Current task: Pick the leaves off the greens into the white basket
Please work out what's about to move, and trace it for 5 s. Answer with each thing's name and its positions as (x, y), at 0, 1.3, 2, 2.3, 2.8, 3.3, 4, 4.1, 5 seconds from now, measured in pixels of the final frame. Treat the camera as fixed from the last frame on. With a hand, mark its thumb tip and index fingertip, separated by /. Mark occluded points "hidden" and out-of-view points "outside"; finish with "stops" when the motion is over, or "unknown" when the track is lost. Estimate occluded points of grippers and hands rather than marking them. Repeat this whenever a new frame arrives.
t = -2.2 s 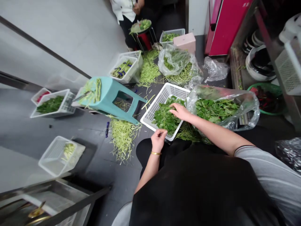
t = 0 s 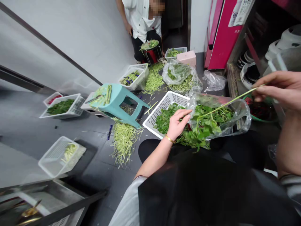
leafy green stalk: (212, 114) (175, 133) (173, 134) (173, 134) (173, 134) (173, 134) (174, 137) (173, 137) (177, 132)
left hand: (191, 117)/(193, 113) (172, 125)/(173, 128) (169, 125)/(171, 127) (169, 122)/(173, 123) (172, 128)/(174, 125) (168, 119)/(170, 118) (170, 117)/(172, 116) (167, 117)/(169, 116) (176, 129)/(175, 130)
right hand: (255, 89)/(251, 87) (188, 116)/(190, 119) (182, 116)/(186, 119) (170, 132)/(174, 134) (171, 134)/(174, 136) (182, 122)/(185, 126) (177, 142)/(179, 142) (178, 140)/(177, 142) (179, 127)/(182, 130)

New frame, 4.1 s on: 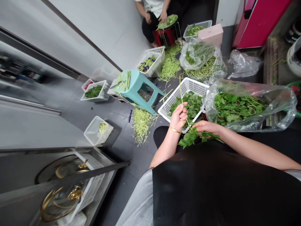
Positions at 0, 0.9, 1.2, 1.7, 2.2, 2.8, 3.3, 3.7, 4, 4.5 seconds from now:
leafy green stalk: (189, 126) (193, 122) (194, 121) (189, 118) (168, 115) (195, 127) hidden hidden hidden hidden
leafy green stalk: hidden hidden hidden hidden hidden hidden hidden (242, 108) (239, 108) (236, 111)
left hand: (185, 104)/(187, 104) (193, 118)/(191, 120) (193, 120)/(192, 120) (190, 116)/(188, 117) (173, 116)/(172, 118) (187, 137)/(187, 138) (220, 136)/(220, 133) (229, 110)/(227, 106) (230, 114)/(229, 113) (232, 115)/(229, 113)
right hand: (194, 130)/(193, 131) (196, 116)/(199, 120) (196, 117)/(199, 120) (193, 118)/(197, 121) (186, 100)/(188, 100) (248, 103)/(245, 105) (249, 110)/(250, 108) (257, 112)/(253, 110) (259, 106)/(257, 105) (250, 106)/(249, 107)

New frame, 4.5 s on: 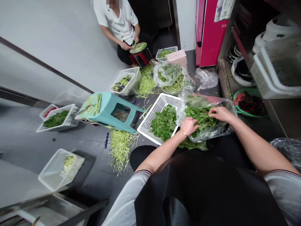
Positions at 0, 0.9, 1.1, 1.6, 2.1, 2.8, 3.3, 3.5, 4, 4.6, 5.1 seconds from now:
leafy green stalk: (201, 121) (174, 131) (167, 136) (158, 138) (162, 137) (160, 140) (166, 139) hidden hidden hidden hidden
leafy green stalk: hidden hidden hidden hidden hidden hidden hidden hidden (204, 110) (186, 127) (181, 134)
left hand: (199, 125)/(197, 123) (175, 132)/(173, 129) (166, 136)/(166, 136) (155, 135)/(157, 135) (160, 135)/(162, 136) (156, 135)/(160, 133) (169, 138)/(168, 143) (172, 148)/(170, 150) (180, 138)/(182, 138) (187, 128)/(184, 129) (181, 137)/(180, 135)
right hand: (210, 115)/(210, 116) (172, 130)/(173, 129) (170, 126)/(173, 124) (154, 135)/(158, 134) (163, 131)/(164, 132) (157, 138)/(161, 138) (157, 114)/(158, 110) (182, 112)/(183, 114) (210, 107)/(209, 106) (186, 126)/(185, 124) (182, 134)/(184, 135)

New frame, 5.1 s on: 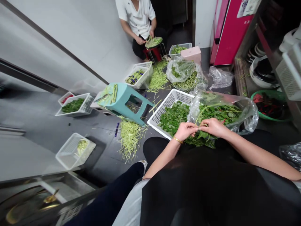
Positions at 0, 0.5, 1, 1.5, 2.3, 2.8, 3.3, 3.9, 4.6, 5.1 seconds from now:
leafy green stalk: (199, 127) (195, 129) (189, 130) (170, 126) hidden hidden hidden hidden hidden hidden
leafy green stalk: hidden hidden hidden hidden (224, 103) (236, 93) (197, 131) (182, 127) hidden hidden
left hand: (200, 129)/(198, 128) (187, 128)/(187, 132) (185, 129)/(184, 133) (174, 129)/(173, 132) (195, 139)/(195, 137) (201, 126)/(203, 126) (195, 124)/(195, 126) (183, 125)/(185, 126) (188, 137)/(186, 140) (208, 123)/(210, 122)
right hand: (200, 127)/(201, 129) (205, 138)/(207, 138) (190, 132)/(194, 134) (174, 109)/(176, 109) (234, 104)/(236, 103) (268, 94)/(269, 91) (212, 107)/(210, 102) (186, 132)/(190, 135) (222, 113)/(223, 113) (232, 102)/(232, 100)

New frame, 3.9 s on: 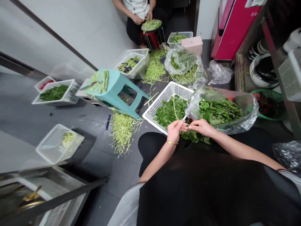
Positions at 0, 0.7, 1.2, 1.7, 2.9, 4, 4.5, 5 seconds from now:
leafy green stalk: hidden hidden (220, 100) (219, 109) (182, 125) (165, 119) (167, 110) (196, 146)
left hand: (185, 121)/(186, 121) (186, 133)/(184, 135) (209, 119)/(211, 119) (217, 113)/(216, 107) (184, 120)/(182, 124) (166, 119)/(168, 118) (176, 126)/(177, 125) (197, 130)/(192, 132)
right hand: (187, 128)/(190, 131) (222, 110)/(223, 110) (233, 99)/(233, 97) (230, 106)/(228, 106) (181, 120)/(182, 123) (169, 121)/(172, 124) (199, 136)/(203, 138) (211, 128)/(213, 130)

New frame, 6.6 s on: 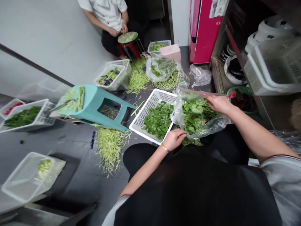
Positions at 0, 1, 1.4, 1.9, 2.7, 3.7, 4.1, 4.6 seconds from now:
leafy green stalk: (198, 106) (177, 130) (176, 134) (169, 134) (170, 135) hidden hidden hidden
leafy green stalk: hidden hidden hidden hidden hidden hidden (197, 112) (197, 105)
left hand: (186, 135)/(189, 134) (175, 130)/(176, 131) (175, 131)/(175, 132) (169, 130)/(171, 130) (169, 132)/(170, 132) (171, 145)/(171, 145) (185, 144)/(184, 143) (187, 132)/(188, 131)
right hand: (208, 104)/(207, 103) (175, 126)/(176, 126) (174, 130)/(179, 134) (170, 135)/(172, 134) (171, 134)/(176, 137) (166, 112)/(167, 112) (203, 110)/(203, 110) (206, 103)/(207, 104)

